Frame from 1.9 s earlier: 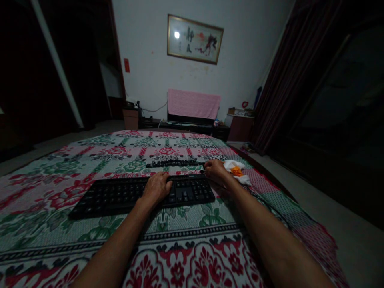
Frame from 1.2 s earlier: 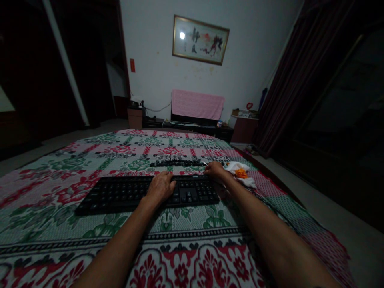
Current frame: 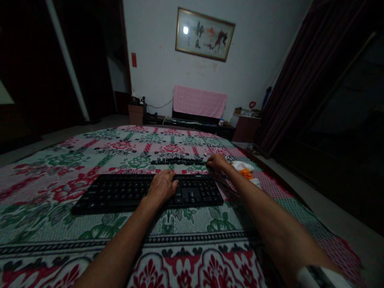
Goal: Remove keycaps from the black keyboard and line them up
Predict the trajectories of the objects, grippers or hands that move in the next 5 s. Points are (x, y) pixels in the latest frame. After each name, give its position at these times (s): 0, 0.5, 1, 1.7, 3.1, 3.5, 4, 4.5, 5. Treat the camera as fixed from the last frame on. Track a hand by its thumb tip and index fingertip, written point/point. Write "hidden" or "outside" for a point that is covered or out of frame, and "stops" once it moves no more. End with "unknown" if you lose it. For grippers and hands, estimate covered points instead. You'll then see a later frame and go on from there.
thin metal prying tool: (206, 157) (221, 160) (212, 173) (208, 173) (210, 175) (211, 173) (207, 173) (206, 175) (210, 175)
right hand: (210, 163)/(209, 163) (226, 152)/(218, 159) (216, 176)/(211, 174) (209, 168)/(207, 176) (210, 169)/(208, 179) (211, 170)/(210, 176) stops

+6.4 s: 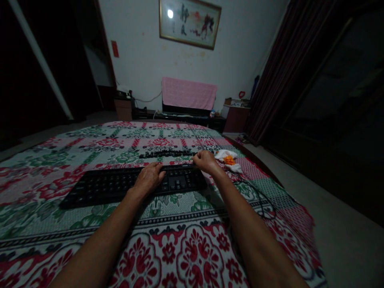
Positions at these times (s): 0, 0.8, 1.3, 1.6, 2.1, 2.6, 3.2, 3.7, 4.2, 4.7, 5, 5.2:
thin metal prying tool: (194, 162) (195, 164) (188, 160) (193, 146) (189, 155) (181, 159) (176, 161) (189, 163) (188, 161) stops
black keycap: hidden hidden hidden hidden hidden hidden hidden hidden hidden (171, 172) (174, 169) (187, 159)
left hand: (164, 171)/(163, 167) (164, 171)/(163, 166) (164, 171)/(163, 166) (164, 172)/(163, 167) (173, 172)/(175, 162) (174, 171)/(177, 168) (170, 173)/(171, 170) (169, 174)/(171, 170) (169, 173)/(173, 169) (169, 173)/(176, 168) (170, 171)/(175, 165) (166, 169)/(171, 164)
right hand: (194, 159)/(195, 165) (195, 159)/(195, 164) (188, 161)/(188, 163) (191, 147)/(191, 150) (188, 153)/(188, 157) (181, 153)/(182, 158) (178, 159)/(176, 158) (195, 161)/(188, 160) (176, 174)/(173, 170) (175, 175)/(172, 170) (178, 170)/(174, 166) (189, 161)/(186, 159)

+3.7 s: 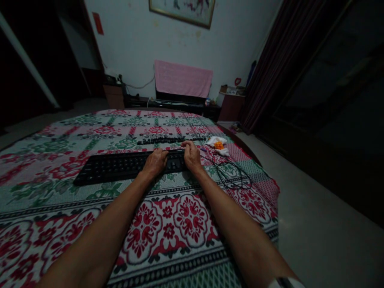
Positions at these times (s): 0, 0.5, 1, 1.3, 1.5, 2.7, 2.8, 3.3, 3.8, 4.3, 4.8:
thin metal prying tool: (183, 146) (183, 146) (183, 145) (183, 144) (182, 144) hidden hidden hidden (186, 139) (188, 139) (183, 143)
black keycap: hidden hidden (168, 155) (171, 152) (181, 144) (186, 142) (186, 143) (185, 144) (185, 144) hidden hidden
left hand: (166, 157)/(168, 154) (166, 156)/(169, 152) (166, 155)/(172, 152) (167, 153)/(171, 149) (163, 153)/(168, 148) (160, 155)/(162, 153) (160, 155)/(162, 153) (161, 155)/(162, 153) (160, 155)/(162, 153) (161, 154)/(161, 153) (158, 157)/(156, 152)
right hand: (188, 145)/(182, 144) (172, 156)/(170, 153) (171, 157)/(169, 153) (174, 153)/(171, 150) (183, 146)/(181, 144) (188, 143)/(187, 143) (187, 143)/(187, 144) (187, 143)/(187, 142) (187, 139)/(188, 139) (189, 136)/(189, 135) (182, 145)/(181, 141)

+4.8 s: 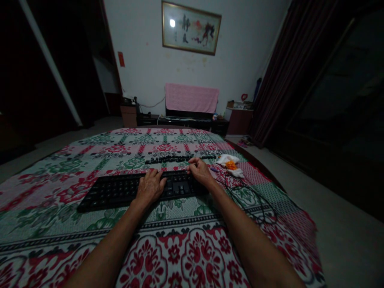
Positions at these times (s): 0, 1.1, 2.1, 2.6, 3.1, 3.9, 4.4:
left hand: (165, 179)/(163, 174) (165, 179)/(163, 174) (165, 179)/(163, 174) (165, 179)/(163, 174) (165, 179)/(163, 173) (169, 180)/(170, 176) (170, 175)/(172, 172)
right hand: (191, 167)/(189, 163) (190, 169)/(189, 166) (191, 165)/(191, 165) (190, 166)/(189, 166) (194, 157)/(193, 156) (185, 163)/(183, 160) (173, 176)/(168, 173)

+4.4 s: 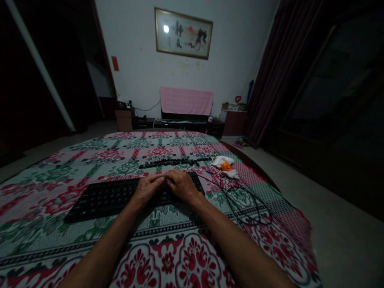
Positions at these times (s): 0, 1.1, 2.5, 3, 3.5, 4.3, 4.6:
thin metal prying tool: hidden (191, 159) (179, 173) (180, 171) (180, 170) (176, 163) (168, 170)
black keycap: (164, 177) (188, 163) (195, 165) hidden hidden hidden hidden
right hand: (167, 180)/(162, 176) (191, 162)/(189, 162) (179, 172)/(180, 179) (179, 168)/(180, 177) (179, 167)/(180, 175) (175, 156)/(174, 165) (167, 164)/(166, 173)

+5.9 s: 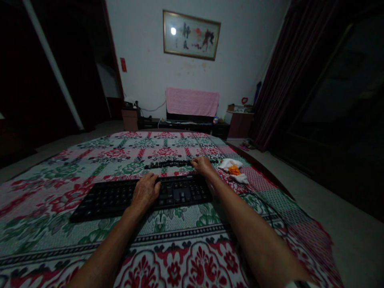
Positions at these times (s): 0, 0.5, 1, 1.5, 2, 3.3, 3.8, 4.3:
black keyboard: (143, 197) (143, 197) (143, 197) (143, 197) (143, 197) (146, 196) (156, 197) (160, 199)
left hand: (158, 183)/(159, 177) (158, 183)/(159, 178) (159, 183)/(159, 179) (159, 183)/(159, 179) (159, 183)/(159, 178) (159, 183)/(158, 179) (170, 189)/(166, 180) (171, 190)/(168, 180)
right hand: (191, 163)/(191, 167) (192, 164)/(191, 166) (193, 169)/(191, 169) (192, 168)/(191, 166) (192, 167)/(191, 165) (204, 181)/(206, 187) (212, 182)/(213, 185) (216, 175)/(218, 181)

